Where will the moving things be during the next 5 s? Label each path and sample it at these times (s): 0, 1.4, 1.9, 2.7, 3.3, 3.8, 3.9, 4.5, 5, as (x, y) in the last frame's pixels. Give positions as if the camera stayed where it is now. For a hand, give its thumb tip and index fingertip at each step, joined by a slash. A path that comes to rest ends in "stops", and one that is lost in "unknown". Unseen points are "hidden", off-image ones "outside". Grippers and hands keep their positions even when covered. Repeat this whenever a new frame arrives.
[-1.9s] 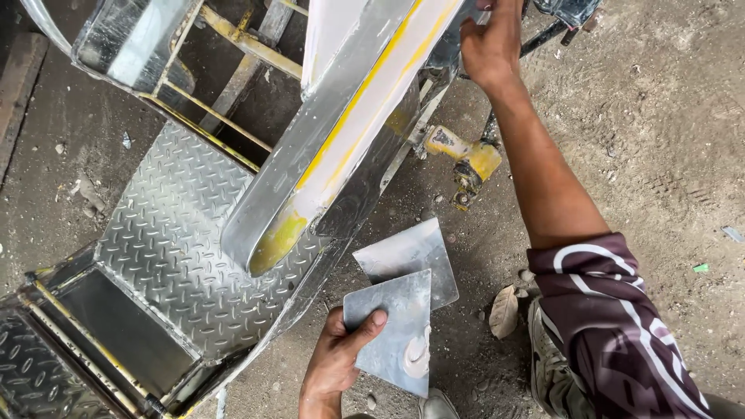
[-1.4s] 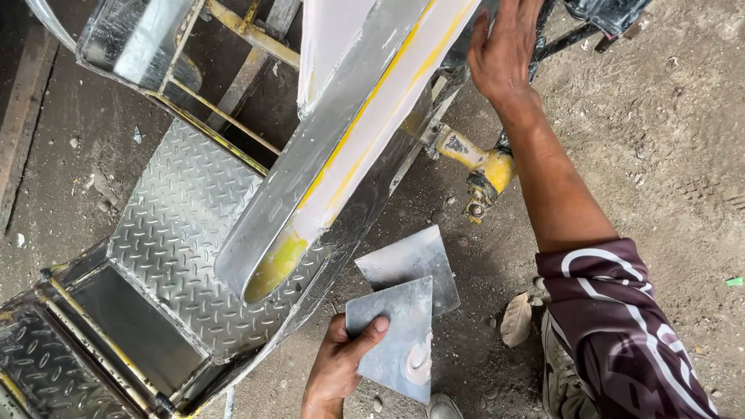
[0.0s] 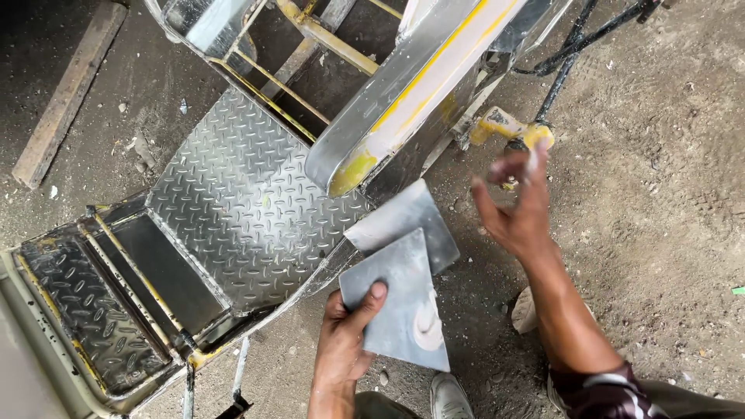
pair of metal putty spreaders with filler: (399, 277) (402, 244) (396, 247) (397, 240) (386, 248) (380, 266) (379, 261) (371, 264) (364, 258)
left hand: (381, 293)/(388, 286) (396, 255)/(400, 251) (391, 257)/(394, 252) (396, 246)/(400, 251) (382, 253)/(383, 250) (380, 261)/(380, 256) (377, 266)/(377, 260) (355, 275)/(355, 266) (348, 269)/(348, 260)
right hand: (468, 184)/(514, 152) outside/(561, 4) unknown

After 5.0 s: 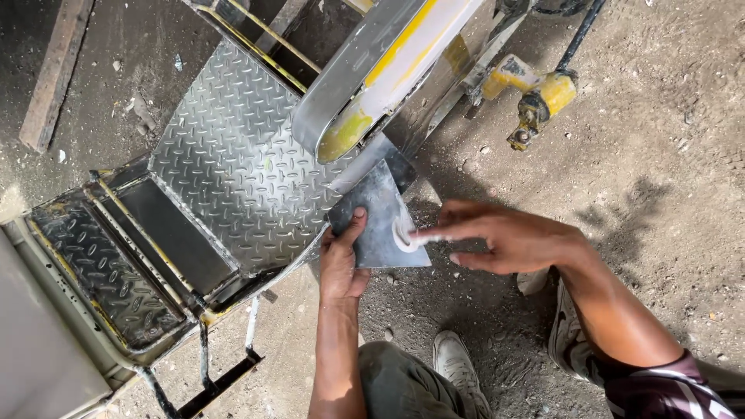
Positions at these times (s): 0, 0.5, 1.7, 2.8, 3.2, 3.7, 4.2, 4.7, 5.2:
pair of metal putty spreaders with filler: (377, 205) (382, 205) (392, 205) (410, 204) (409, 206) (408, 209) (409, 211) (389, 215) (385, 228)
left hand: (361, 215)/(360, 207) (367, 215)/(367, 210) (378, 215)/(378, 211) (393, 213)/(392, 214) (395, 213)/(396, 210) (396, 213)/(394, 217) (397, 217)/(391, 220) (383, 224)/(381, 223) (378, 235)/(377, 232)
right hand: (452, 258)/(411, 231) (484, 92)/(457, 35) (477, 98)/(451, 53) (556, 4)/outside (533, 54)/outside (467, 104)/(432, 52) (549, 37)/outside (444, 143)/(414, 102) (508, 61)/outside

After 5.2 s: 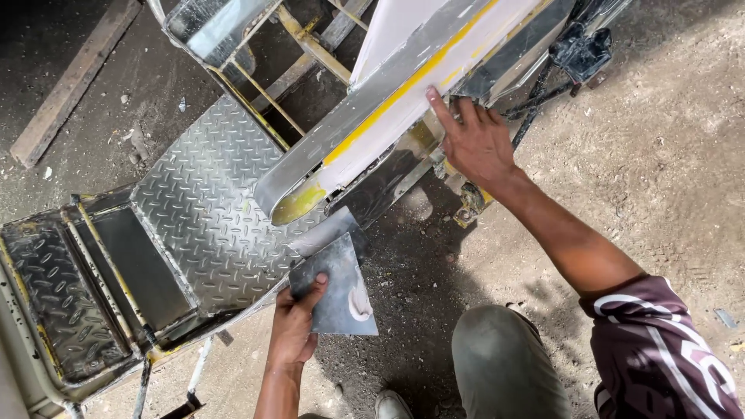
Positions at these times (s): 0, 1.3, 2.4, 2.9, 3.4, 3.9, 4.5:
pair of metal putty spreaders with filler: (331, 275) (346, 268) stops
left hand: (321, 280)/(323, 277) (335, 273)/(339, 272) (333, 270)/(335, 270) (335, 268)/(334, 267) (336, 268)/(337, 267) (330, 268)/(332, 273) (333, 268)/(336, 266)
right hand: (451, 135)/(433, 88) (500, 59)/outside (469, 61)/(527, 2) (463, 75)/(513, 17) (438, 109)/(463, 42) (366, 186)/(355, 135) (374, 203)/(369, 161)

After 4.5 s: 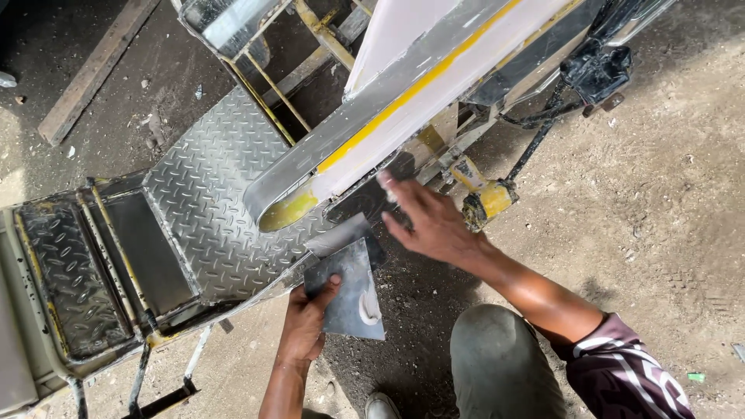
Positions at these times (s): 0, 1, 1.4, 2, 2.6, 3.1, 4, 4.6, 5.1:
pair of metal putty spreaders with filler: (345, 279) (347, 281) (347, 282) (337, 284) (335, 289) (336, 285) (340, 283) (328, 288) (327, 296)
left hand: (337, 281)/(340, 278) (339, 283)/(344, 281) (341, 283)/(345, 284) (333, 284)/(338, 287) (330, 288)/(334, 287) (331, 286)/(335, 286) (333, 286)/(338, 284) (322, 290)/(328, 289) (322, 295)/(328, 294)
right hand: (385, 217)/(383, 175) (521, 87)/(530, 64) (476, 116)/(471, 100) (394, 197)/(378, 181) (364, 230)/(339, 216) (458, 133)/(457, 116) (472, 103)/(493, 91) (387, 192)/(394, 180) (360, 226)/(361, 213)

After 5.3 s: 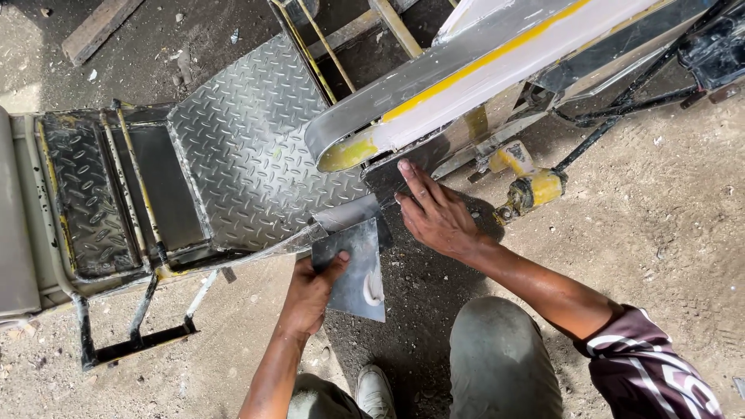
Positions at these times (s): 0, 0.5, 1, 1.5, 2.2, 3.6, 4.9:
pair of metal putty spreaders with filler: (349, 258) (349, 257) (349, 256) (349, 255) (350, 253) (355, 238) (355, 237)
left hand: (345, 258)/(350, 261) (343, 258)/(347, 258) (344, 257)/(348, 258) (343, 257)/(347, 255) (344, 256)/(348, 255) (335, 240)/(339, 234) (342, 241)/(348, 236)
right hand: (402, 206)/(403, 190) (403, 184)/(405, 168) (476, 137)/(491, 116) (561, 80)/(600, 41) (510, 100)/(537, 77) (401, 260)/(412, 256) (585, 80)/(650, 9)

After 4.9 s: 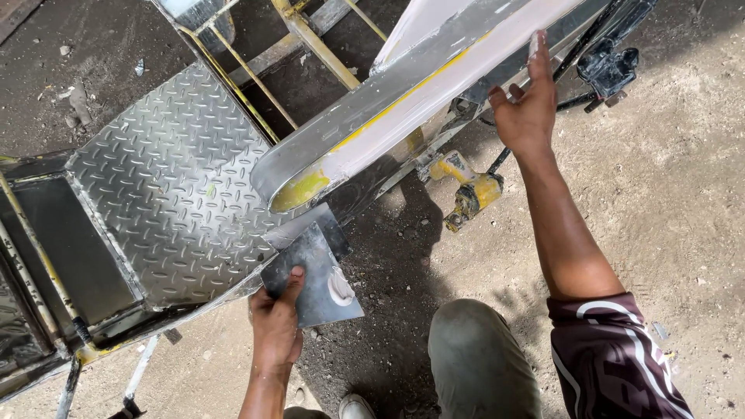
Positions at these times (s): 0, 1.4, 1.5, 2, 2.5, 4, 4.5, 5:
pair of metal putty spreaders with filler: (311, 268) (312, 277) (312, 274) (305, 272) (300, 267) (277, 284) stops
left hand: (298, 274)/(302, 268) (290, 283)/(294, 275) (285, 283)/(290, 276) (288, 277)/(293, 274) (287, 272)/(295, 268) (256, 292)/(259, 285) (255, 293)/(261, 285) (260, 289)/(266, 282)
right hand: (497, 93)/(539, 32) (371, 321)/(338, 262) (384, 328)/(353, 283) (484, 130)/(497, 101) (419, 167)/(441, 131) (425, 134)/(448, 100) (385, 163)/(404, 137) (362, 192)/(367, 152)

